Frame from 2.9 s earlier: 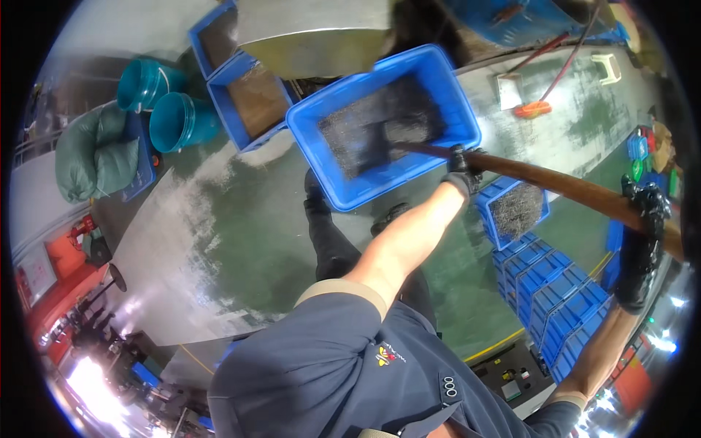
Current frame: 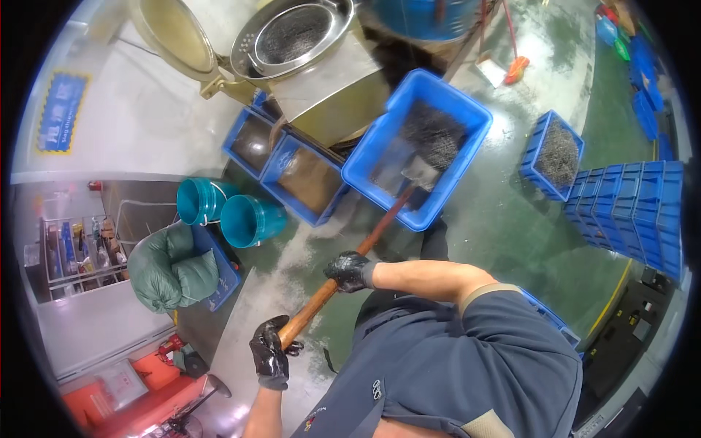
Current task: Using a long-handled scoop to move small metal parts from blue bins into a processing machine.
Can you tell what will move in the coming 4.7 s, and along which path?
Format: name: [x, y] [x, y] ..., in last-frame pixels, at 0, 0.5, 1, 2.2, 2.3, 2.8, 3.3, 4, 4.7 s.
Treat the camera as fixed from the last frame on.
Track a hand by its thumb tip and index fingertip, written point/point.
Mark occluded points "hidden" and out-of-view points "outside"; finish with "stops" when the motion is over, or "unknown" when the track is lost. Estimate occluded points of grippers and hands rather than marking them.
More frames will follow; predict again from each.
long wooden-handled metal shovel: [356, 257] [392, 227] [422, 195] [379, 220] [369, 218] [321, 226] [288, 167] [216, 122] [254, 146]
left hand: [273, 322]/[281, 316] [349, 291]/[350, 292] [371, 279]/[360, 280] [281, 335]/[283, 332] [266, 345]/[262, 341] [205, 342]/[206, 334] [186, 322]/[190, 311] [191, 300]/[179, 286] [255, 305]/[247, 295]
right hand: [338, 287]/[336, 278] [403, 240]/[403, 233] [423, 191]/[423, 191] [394, 185]/[393, 189] [385, 184]/[385, 187] [367, 168]/[369, 171] [333, 114]/[338, 116] [241, 61]/[237, 71] [253, 99]/[245, 103]

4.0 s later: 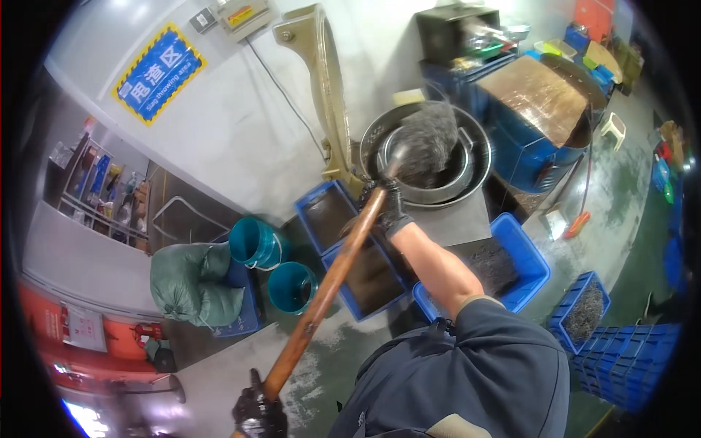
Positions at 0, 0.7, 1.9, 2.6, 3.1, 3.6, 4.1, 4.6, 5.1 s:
long wooden-handled metal shovel: [353, 243] [367, 268] [381, 332] [433, 312] [437, 311] [445, 313] [452, 303] [456, 308] [453, 323]
left hand: [272, 392]/[261, 376] [305, 391]/[297, 379] [318, 371]/[331, 349] [367, 365]/[370, 349] [363, 362]/[365, 345] [376, 359]/[368, 356] [394, 362]/[383, 360] [408, 365]/[402, 362] [386, 387]/[383, 385]
right hand: [383, 173]/[373, 179] [385, 225]/[374, 223] [399, 306]/[392, 308] [450, 321]/[445, 328] [484, 366]/[480, 367] [510, 364]/[506, 363] [479, 308]/[474, 311] [469, 283]/[465, 285] [466, 296]/[464, 297]

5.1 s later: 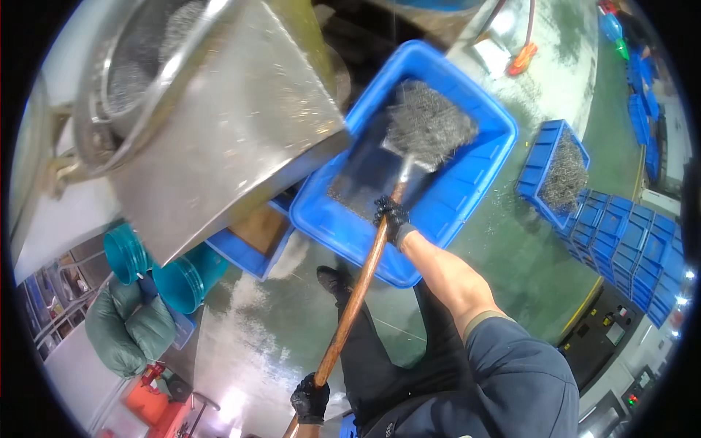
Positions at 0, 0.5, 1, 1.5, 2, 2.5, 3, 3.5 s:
long wooden-handled metal shovel: [373, 256] [332, 354] [279, 432] outside [115, 395] [98, 324] [130, 319] [293, 343]
left hand: [321, 383]/[317, 380] outside outside outside outside outside outside/[229, 434] [234, 417]/[227, 411]
right hand: [381, 199]/[379, 203] [355, 270]/[355, 276] [323, 330]/[324, 337] [258, 328]/[275, 340] [79, 243]/[87, 251] [80, 170]/[87, 195] [78, 285]/[84, 286] [293, 299]/[288, 299]

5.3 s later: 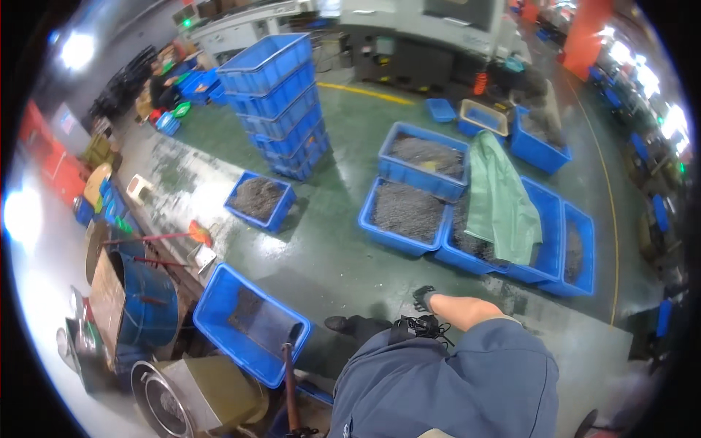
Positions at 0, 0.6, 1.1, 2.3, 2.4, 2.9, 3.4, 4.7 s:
long wooden-handled metal shovel: [290, 389] [290, 365] [287, 402] [293, 361] [290, 353] [288, 329] [298, 321] [259, 403]
left hand: [282, 389]/[292, 386] [308, 369]/[311, 371] [302, 437]/[299, 437] [336, 385]/[338, 385] [337, 383]/[339, 384] [341, 375]/[343, 379] [368, 366]/[371, 369] outside
right hand: [409, 291]/[407, 295] [396, 283]/[397, 291] [350, 296]/[349, 299] [331, 278]/[331, 287] [318, 284]/[319, 293] [291, 317]/[292, 317] [277, 309]/[283, 315] [224, 364]/[226, 364]

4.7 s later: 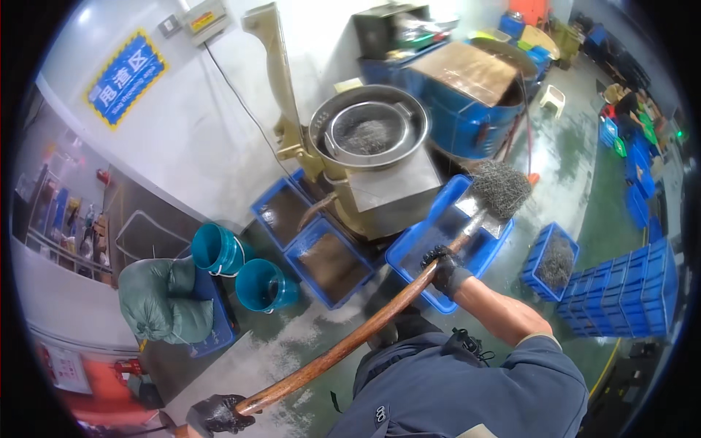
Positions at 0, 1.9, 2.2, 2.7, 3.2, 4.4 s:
long wooden-handled metal shovel: [400, 302] [295, 203] [293, 182] [324, 170] [371, 306] [410, 267]
left hand: [246, 413]/[257, 411] [159, 422]/[135, 401] [151, 382]/[137, 348] [138, 384]/[119, 365] [277, 363]/[274, 359] [355, 322]/[352, 301]
right hand: [433, 245]/[434, 249] [320, 160]/[305, 170] [317, 151]/[310, 155] [364, 122]/[329, 126] [388, 278]/[387, 280] [415, 258]/[403, 262]

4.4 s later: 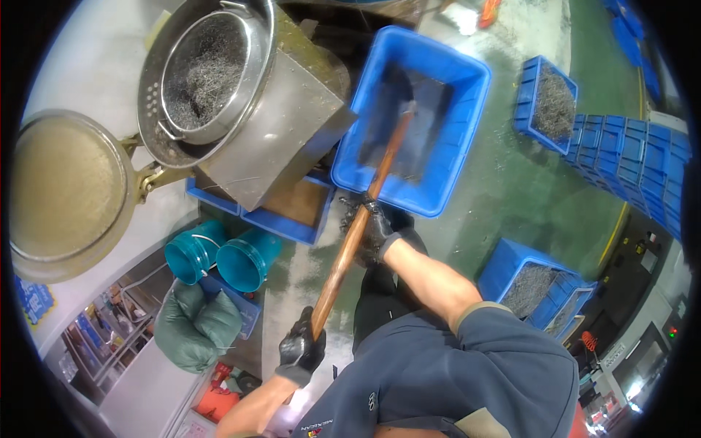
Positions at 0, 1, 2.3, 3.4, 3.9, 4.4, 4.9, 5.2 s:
long wooden-handled metal shovel: [361, 219] [374, 216] [371, 199] [337, 347] [257, 357] [285, 295] [348, 318] [350, 314]
left hand: [324, 332]/[309, 312] [349, 320]/[340, 303] [343, 320]/[335, 305] [331, 428]/[323, 416] [333, 418]/[313, 422] [342, 376]/[331, 371] [327, 386]/[325, 382] [311, 388]/[307, 385]
right hand: [366, 193]/[352, 203] [380, 168]/[368, 178] [367, 171]/[366, 172] [325, 275]/[326, 282] [224, 314]/[232, 320] [261, 304]/[257, 305] [341, 305]/[341, 307] [347, 285]/[346, 287]

